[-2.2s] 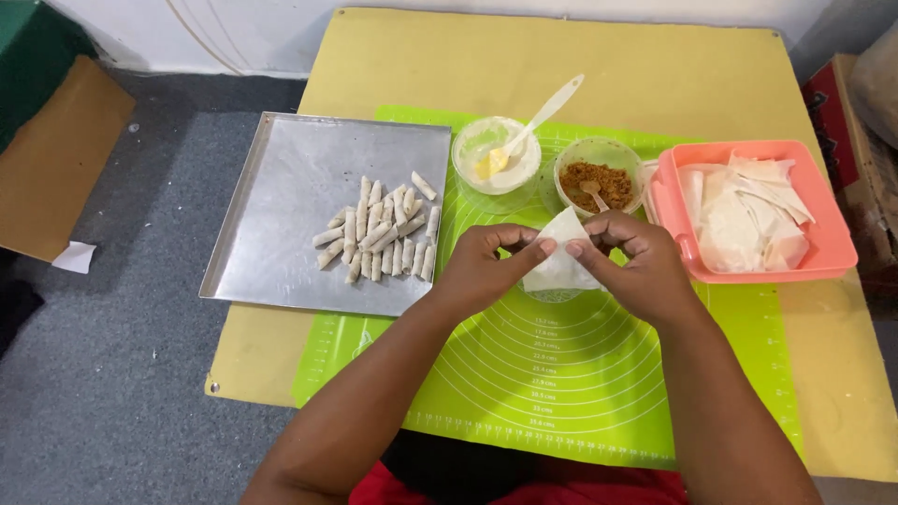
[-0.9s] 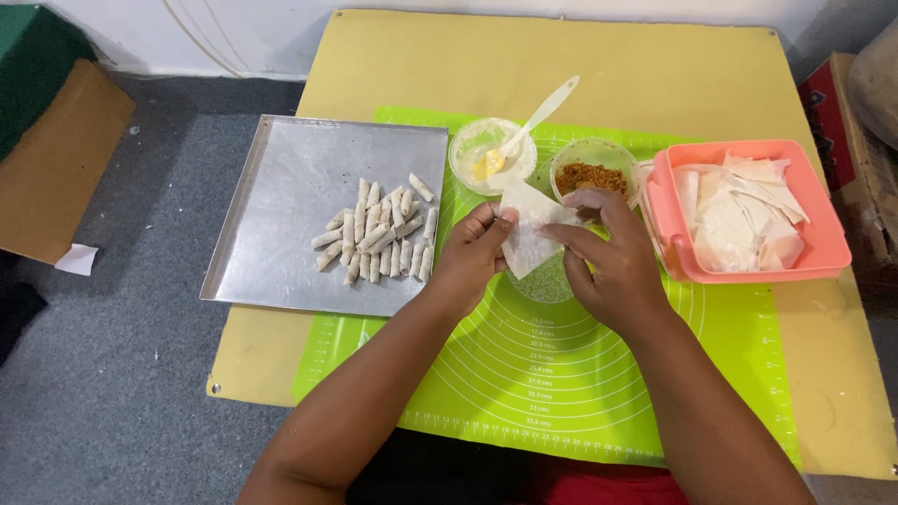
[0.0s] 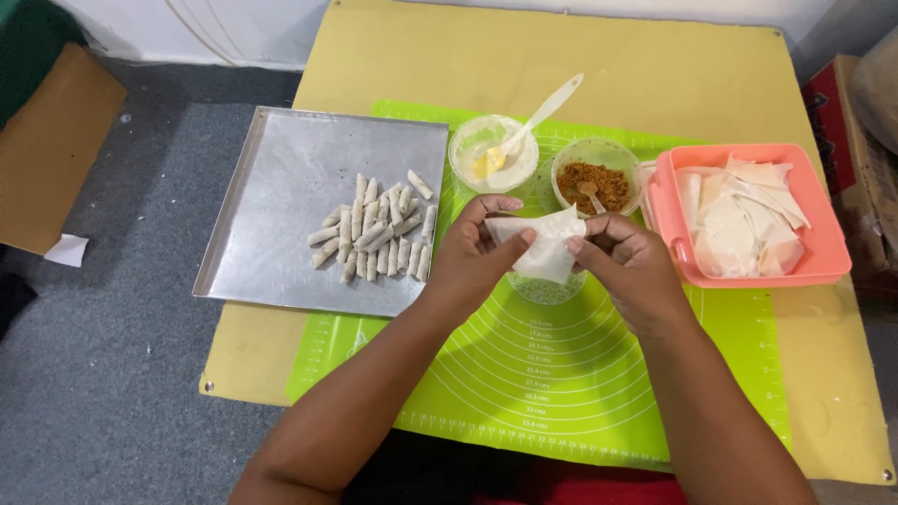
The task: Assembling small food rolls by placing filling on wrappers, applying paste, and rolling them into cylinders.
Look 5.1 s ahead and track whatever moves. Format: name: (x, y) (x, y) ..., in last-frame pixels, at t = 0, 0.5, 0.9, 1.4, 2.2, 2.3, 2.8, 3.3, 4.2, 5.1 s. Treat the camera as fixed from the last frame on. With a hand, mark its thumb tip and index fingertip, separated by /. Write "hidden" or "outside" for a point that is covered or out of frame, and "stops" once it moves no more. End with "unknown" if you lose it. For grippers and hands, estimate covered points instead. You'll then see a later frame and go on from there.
triangular white pastry wrapper: (542, 244) (530, 296) stops
clear plastic tub of white paste: (492, 154) (492, 154) (492, 154) (492, 154) (529, 213) (524, 216) (484, 188) (489, 168) (497, 168) (497, 168)
pastry brush with yellow bristles: (528, 128) (528, 128) (528, 128) (528, 128) (583, 216) (585, 218) (619, 213) (639, 206) (594, 238) (604, 230)
left hand: (526, 233)/(515, 210) (503, 262)/(505, 242) (506, 236)/(493, 209) (465, 173)/(433, 157) (476, 215)/(480, 177) (471, 213)/(478, 177) (442, 200)/(435, 166) (454, 190)/(451, 165) (514, 276)/(494, 272) (519, 276)/(494, 274)
right hand: (573, 245)/(576, 236) (571, 267)/(562, 257) (567, 264)/(557, 253) (563, 255)/(558, 246) (618, 215)/(602, 199) (622, 216)/(604, 205) (665, 203)/(640, 208) (696, 194)/(672, 199) (631, 206)/(620, 214) (637, 201)/(625, 206)

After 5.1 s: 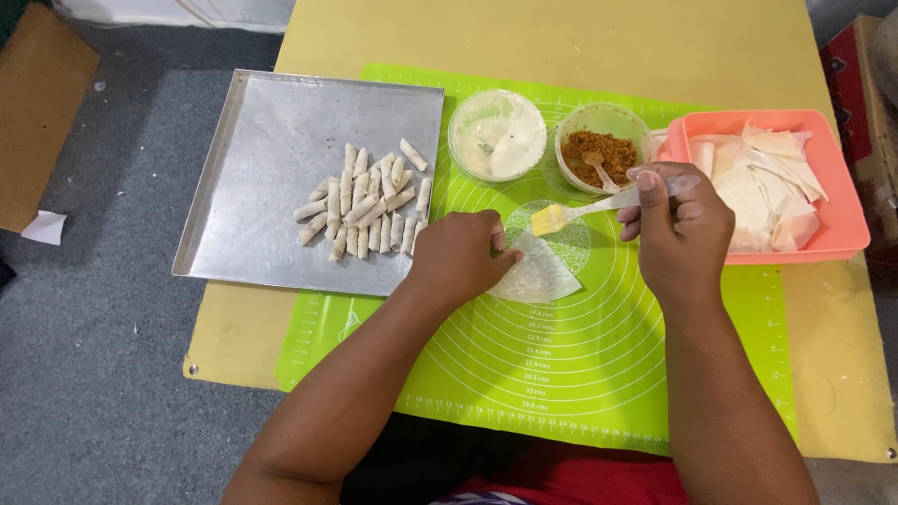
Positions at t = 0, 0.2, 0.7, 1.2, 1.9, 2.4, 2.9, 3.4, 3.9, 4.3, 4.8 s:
pastry brush with yellow bristles: (612, 203) (614, 202) (604, 209) (613, 206) (610, 207) (627, 154) (538, 113) (542, 120) stops
clear plastic tub of brown filling: (602, 149) (602, 149) (602, 149) (602, 149) (602, 149) (602, 149) (602, 149) (602, 149) (602, 149) (617, 165) (592, 161)
small clear plastic spoon: (600, 170) (600, 170) (600, 170) (600, 170) (600, 170) (600, 170) (600, 170) (604, 173) (641, 165) (649, 168) (606, 179)
left hand: (520, 253)/(493, 252) (519, 254)/(494, 252) (519, 254)/(494, 251) (511, 253)/(493, 249) (513, 253)/(489, 254) (490, 204)/(467, 202) (494, 214)/(488, 207) (541, 229)/(536, 217) (598, 176)/(579, 192) (585, 189)/(579, 204) (553, 191)/(552, 206)
right hand: (649, 172)/(636, 178) (657, 172)/(644, 176) (639, 177)/(623, 184) (656, 173)/(637, 179) (649, 173)/(633, 176) (696, 148)/(671, 143) (602, 99)/(600, 68) (619, 190)/(624, 188) (666, 170)/(671, 183) (678, 174)/(682, 183) (641, 186)/(641, 188)

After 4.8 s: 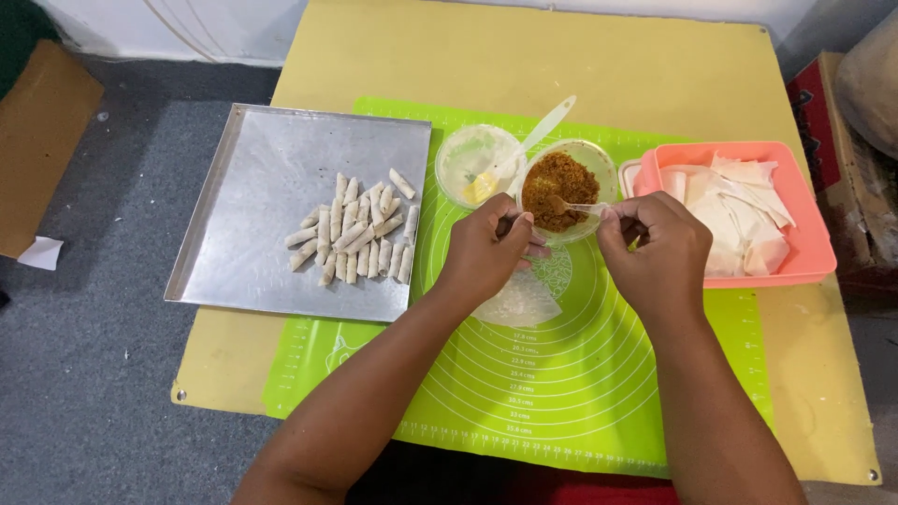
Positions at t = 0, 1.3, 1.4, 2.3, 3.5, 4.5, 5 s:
clear plastic tub of brown filling: (565, 191) (563, 185) (562, 185) (578, 200) stops
small clear plastic spoon: (577, 208) (560, 218) (560, 216) (568, 212) (586, 206) (578, 212) (567, 217)
left hand: (530, 218)/(531, 232) (528, 215)/(527, 229) (528, 214)/(528, 228) (541, 231)/(537, 239) (541, 225)/(543, 239) (540, 226)/(543, 241) (545, 232)/(544, 244)
right hand: (613, 213)/(614, 215) (601, 221)/(597, 223) (604, 225)/(597, 227) (598, 222)/(587, 233) (615, 223)/(602, 233) (613, 230)/(597, 236) (603, 229)/(586, 238)

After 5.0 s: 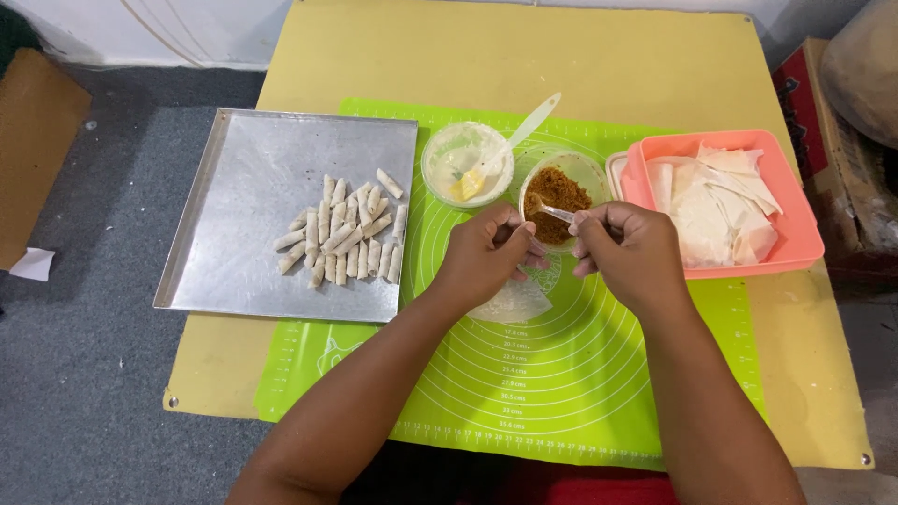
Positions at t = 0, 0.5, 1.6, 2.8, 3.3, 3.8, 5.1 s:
clear plastic tub of brown filling: (564, 199) (560, 196) (574, 176) stops
small clear plastic spoon: (553, 210) (580, 186) (539, 217) (527, 286) (525, 287) (529, 278) (583, 206)
left hand: (532, 226)/(532, 238) (526, 217)/(532, 232) (467, 248)/(467, 250) (480, 287)/(485, 275) (478, 286)/(492, 280) (470, 279)/(468, 277) (470, 296)/(459, 284)
right hand: (590, 221)/(574, 231) (615, 198)/(607, 214) (577, 225)/(574, 243) (567, 287)/(559, 287) (567, 300)/(562, 285) (569, 288)/(567, 281) (539, 301)/(548, 290)

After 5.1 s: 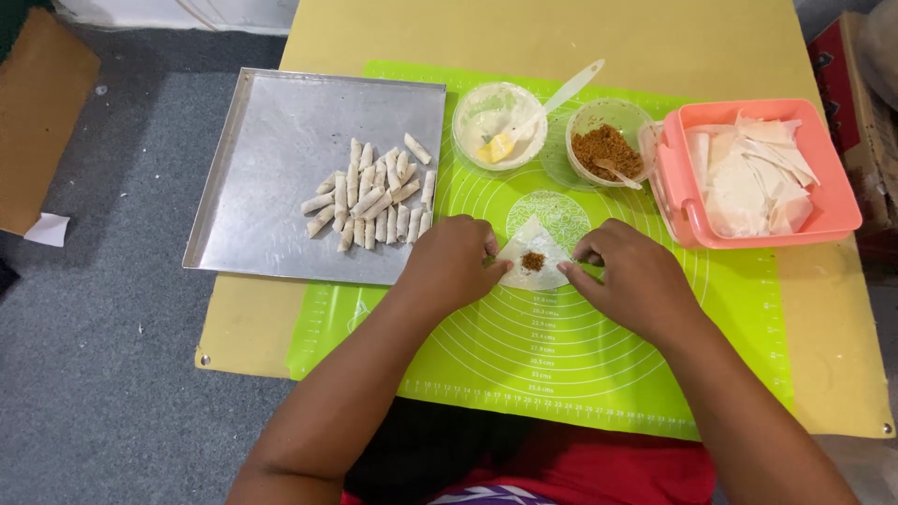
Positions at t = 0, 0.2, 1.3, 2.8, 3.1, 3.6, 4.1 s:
left hand: (502, 262)/(490, 251) (502, 261)/(493, 254) (503, 263)/(492, 266) (519, 259)/(520, 235) (522, 261)/(524, 227) stops
right hand: (572, 268)/(579, 258) (575, 270)/(586, 260) (580, 272)/(581, 271) (569, 268)/(564, 250) (556, 270)/(551, 252) (553, 272)/(543, 266) (547, 269)/(541, 261)

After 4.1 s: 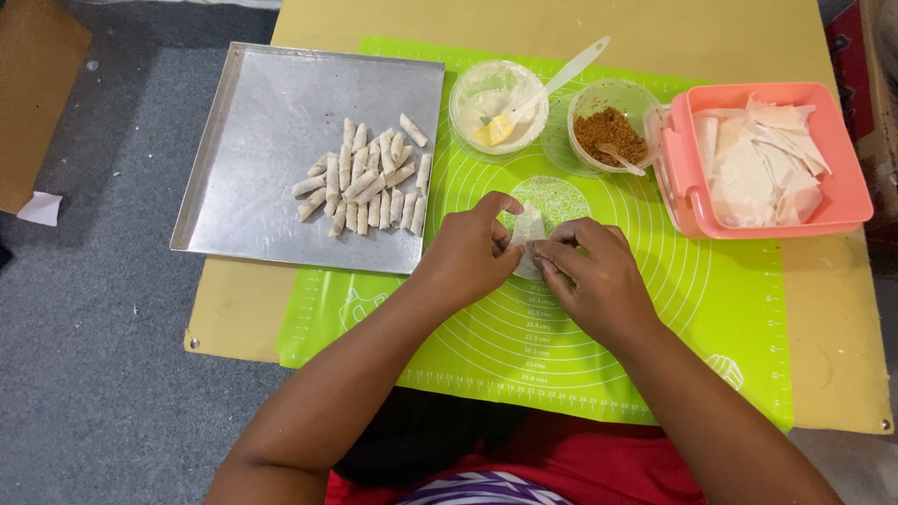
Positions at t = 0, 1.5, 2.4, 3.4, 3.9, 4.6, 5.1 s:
left hand: (514, 250)/(515, 210) (529, 255)/(531, 240) (527, 266)/(538, 242) (524, 274)/(533, 262) (529, 266)/(531, 252) (530, 258)/(524, 251) (524, 259)/(527, 252)
right hand: (544, 258)/(538, 250) (550, 261)/(548, 257) (559, 259)/(546, 242) (566, 271)/(552, 266) (560, 264)/(558, 257) stops

